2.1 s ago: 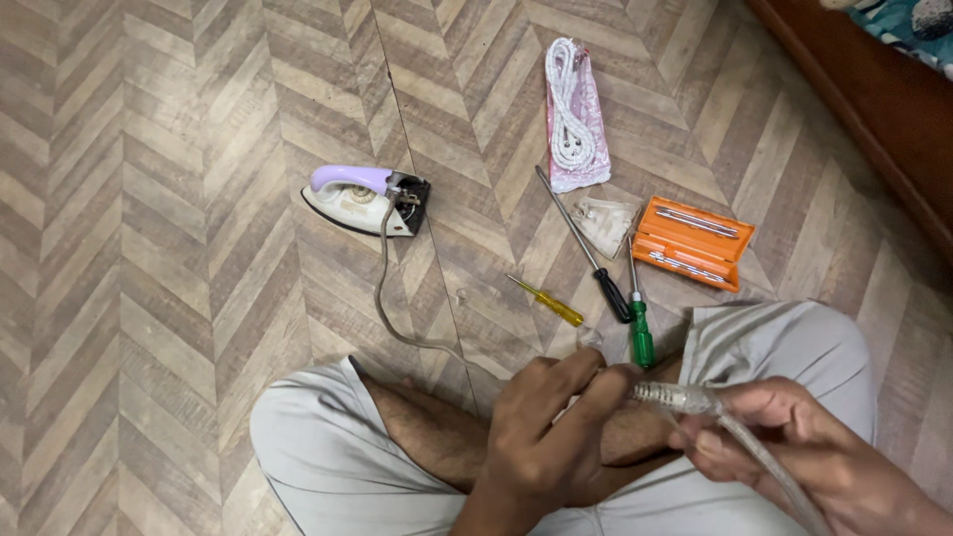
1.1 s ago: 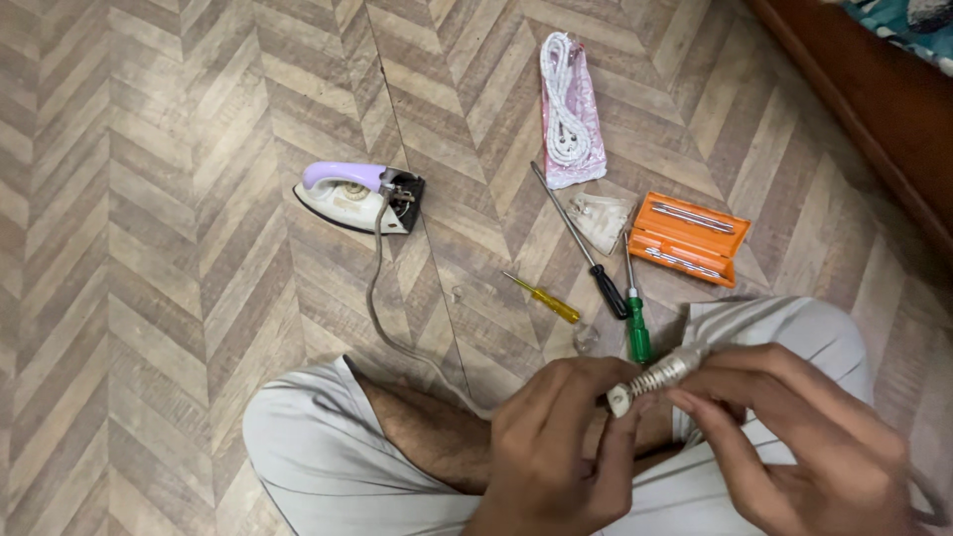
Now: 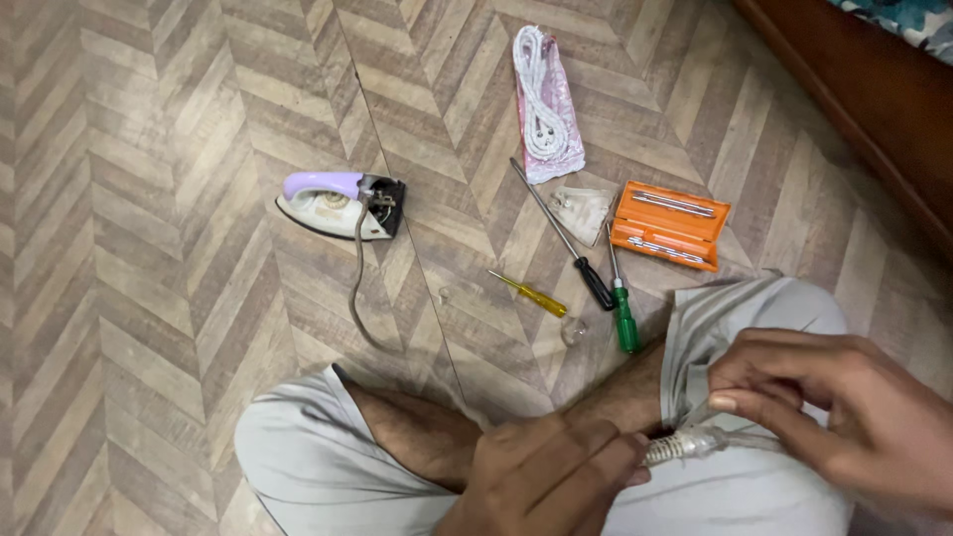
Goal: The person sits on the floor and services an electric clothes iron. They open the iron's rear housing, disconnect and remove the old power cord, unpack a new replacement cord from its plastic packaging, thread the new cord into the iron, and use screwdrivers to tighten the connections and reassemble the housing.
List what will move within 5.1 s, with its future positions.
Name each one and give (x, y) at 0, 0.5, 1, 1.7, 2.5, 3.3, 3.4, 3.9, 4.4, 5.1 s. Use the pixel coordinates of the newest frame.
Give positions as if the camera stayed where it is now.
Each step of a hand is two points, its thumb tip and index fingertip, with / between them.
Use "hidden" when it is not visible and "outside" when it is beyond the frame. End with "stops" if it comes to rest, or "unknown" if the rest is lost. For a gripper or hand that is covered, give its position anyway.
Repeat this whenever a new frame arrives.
old grey power cord: (469, 414) (459, 398) (469, 411) (452, 429) (518, 376) (489, 327) (479, 318) (518, 328) (481, 335) (473, 292)
crumpled strip of clear tape: (700, 435) (636, 373) (637, 354) (710, 418) (729, 391) (736, 352) (744, 348) (657, 284) (573, 260) (567, 307)
left hand: (626, 470)/(618, 450) (567, 403)/(567, 376) (581, 389)/(571, 369) (572, 432)/(567, 406) (633, 422)/(638, 360) (464, 337)/(475, 358) (439, 335)/(450, 355) (453, 322)/(436, 244) (465, 271)/(481, 242) (481, 325)/(471, 273)
right hand: (725, 407)/(714, 396) (705, 379)/(686, 382) (636, 395)/(644, 365) (767, 443)/(752, 432) (742, 398)/(725, 386) (717, 373)/(706, 335) (737, 368)/(720, 326) (665, 309)/(647, 260) (580, 286)/(557, 253) (574, 337)/(555, 301)

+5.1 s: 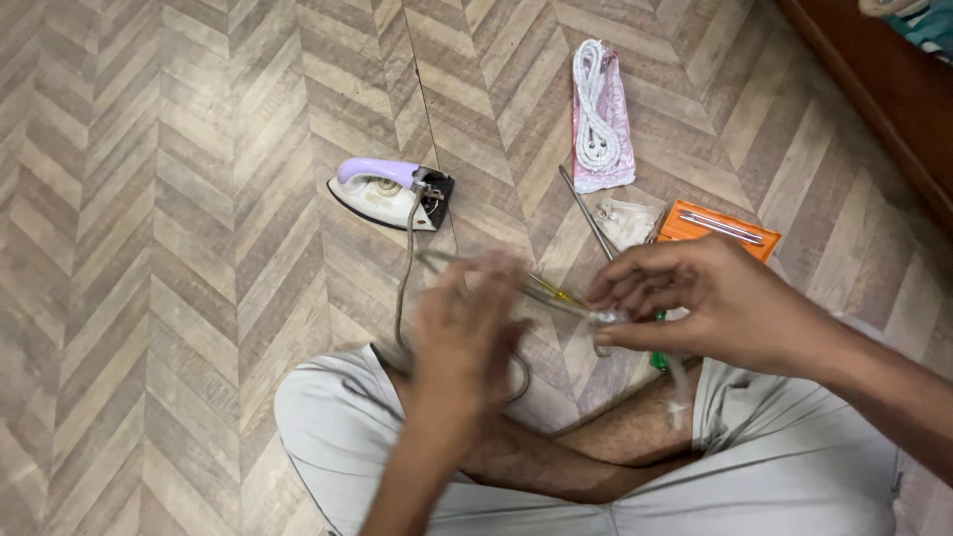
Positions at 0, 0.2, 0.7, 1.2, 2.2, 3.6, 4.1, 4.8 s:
old grey power cord: (514, 290) (530, 287) (467, 261) (464, 250) (463, 243) stops
crumpled strip of clear tape: (606, 316) (580, 304) (638, 345) (691, 389) (648, 308) (605, 303) (606, 306) (607, 310)
left hand: (517, 324)/(516, 271) (520, 303)/(535, 279) (415, 217)/(414, 201) (376, 228)/(377, 217) (408, 277)/(402, 266) (467, 305)/(446, 264) (498, 313)/(497, 297) (488, 311)/(477, 289)
right hand: (611, 345)/(594, 309) (591, 310)/(585, 300) (620, 317)/(619, 321) (708, 367)/(677, 364) (664, 297)/(638, 289) (607, 318)/(609, 300) (564, 269)/(569, 255) (581, 148)/(644, 110)

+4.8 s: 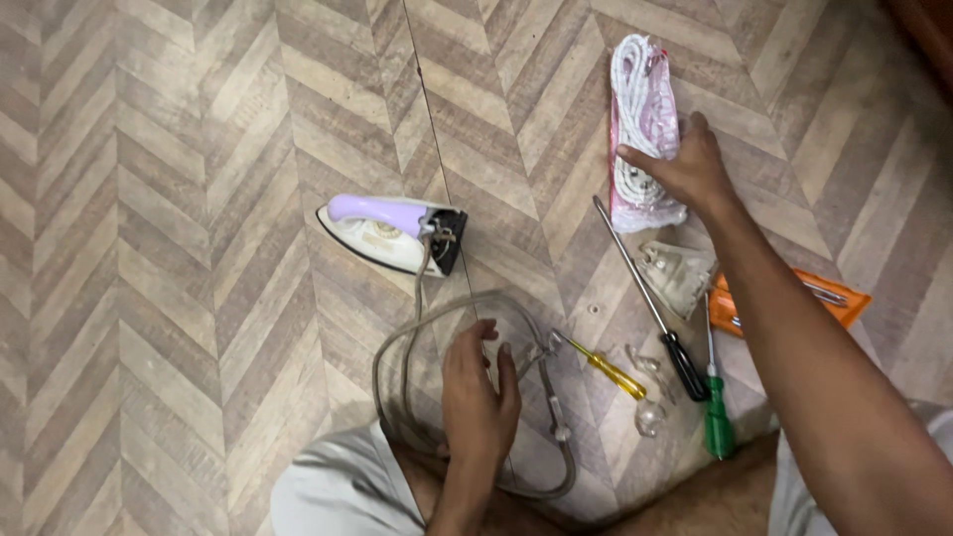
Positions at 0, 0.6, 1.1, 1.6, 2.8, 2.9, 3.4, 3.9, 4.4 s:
white braided power cord with plug: (639, 119) (657, 182) (572, 348) (589, 363) (630, 329) (623, 331) (626, 318) (576, 352) (587, 362)
pink plastic packaging: (648, 137) (648, 197) (553, 346) (570, 356) (381, 77) (443, 45) (711, 75) stops
left hand: (503, 350)/(491, 325) (517, 341)/(502, 317) (465, 327)/(457, 311) (446, 326)/(472, 326) (273, 136)/(288, 106) (362, 78)/(382, 52) (535, 314)/(493, 290) (593, 359)/(589, 339) (599, 374)/(603, 352)
right hand: (608, 153)/(682, 106) (605, 222)/(645, 230) (592, 364)/(568, 344) (667, 367)/(666, 335) (700, 366)/(676, 344) (692, 369)/(668, 348) (687, 377)/(656, 350) (655, 389)/(612, 373) (630, 397)/(619, 365)

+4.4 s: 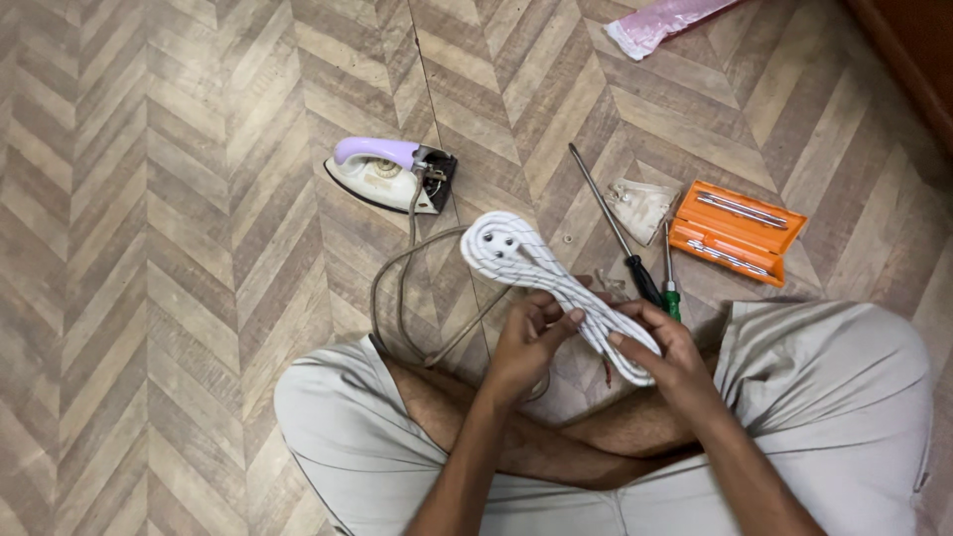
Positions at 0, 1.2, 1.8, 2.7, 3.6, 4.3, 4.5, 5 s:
white braided power cord with plug: (563, 289) (625, 306) (629, 306) (609, 304) (618, 302) (632, 324) (640, 344) (607, 324)
left hand: (579, 315)/(584, 297) (618, 330)/(618, 293) (622, 321)/(624, 294) (579, 314)/(588, 290) (578, 315)/(577, 276) (611, 352)/(592, 319) (599, 351)/(587, 319) (634, 380)/(596, 361)
right hand: (609, 338)/(600, 312) (669, 298)/(693, 253) (665, 302)/(706, 248) (688, 314)/(703, 272) (709, 329)/(718, 332) (704, 337)/(739, 354) (718, 382)/(766, 382) (718, 380)/(783, 383)

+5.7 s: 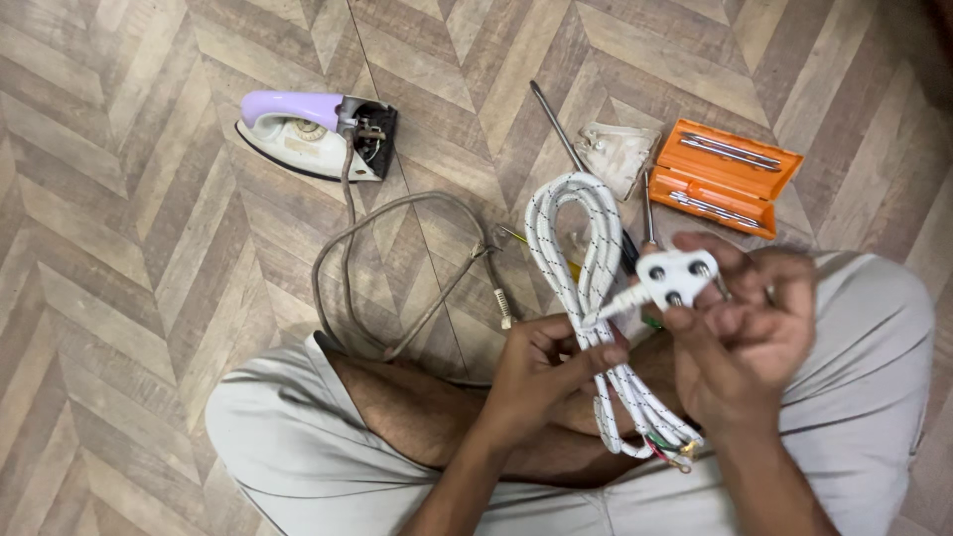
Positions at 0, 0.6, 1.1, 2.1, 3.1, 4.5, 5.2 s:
white braided power cord with plug: (593, 320) (554, 276) (524, 268) (562, 285) (568, 300) (680, 455) (624, 392)
left hand: (615, 353)/(619, 344) (564, 287)/(578, 273) (529, 274)/(538, 251) (591, 285)/(583, 258) (511, 259)/(572, 282) (632, 419)/(626, 394) (415, 145)/(300, 112)
right hand: (670, 308)/(737, 280) (719, 267)/(716, 248) (625, 315)/(632, 298) (709, 270)/(710, 258) (692, 298)/(686, 258) (652, 386)/(652, 378) (633, 416)/(631, 393)

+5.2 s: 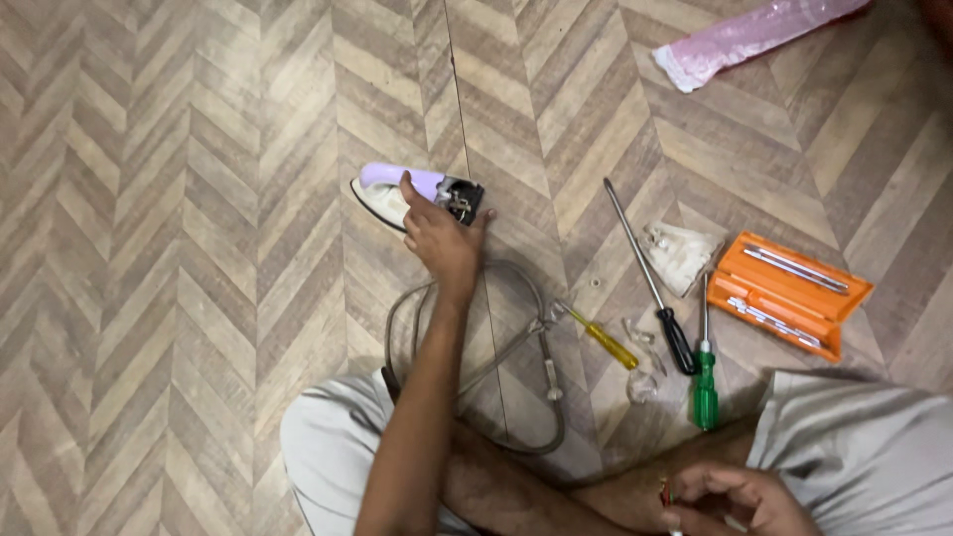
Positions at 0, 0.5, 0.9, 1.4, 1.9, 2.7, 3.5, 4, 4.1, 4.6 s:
white and purple clothes iron: (418, 197) (422, 190) (423, 188) (425, 195) (460, 212) (567, 321) (545, 316) (558, 322) stops
old grey power cord: (485, 264) (485, 264) (485, 264) (485, 264) (476, 270) (522, 410) stops
white braided power cord with plug: (666, 491) (646, 518) (640, 518) (640, 511) (652, 528) outside outside outside stops
left hand: (492, 213)/(403, 176) (450, 228)/(393, 179) (436, 237)/(389, 179) (445, 229)/(397, 181) (453, 211)/(405, 190) (530, 302)/(470, 271) (520, 295)/(461, 266) (534, 298)/(475, 272) stops
right hand: (673, 521)/(674, 495) outside/(657, 516) outside/(654, 530) outside/(648, 520) (648, 518)/(653, 516) (690, 490)/(683, 474) (713, 485)/(691, 452) (717, 483)/(696, 442) stops

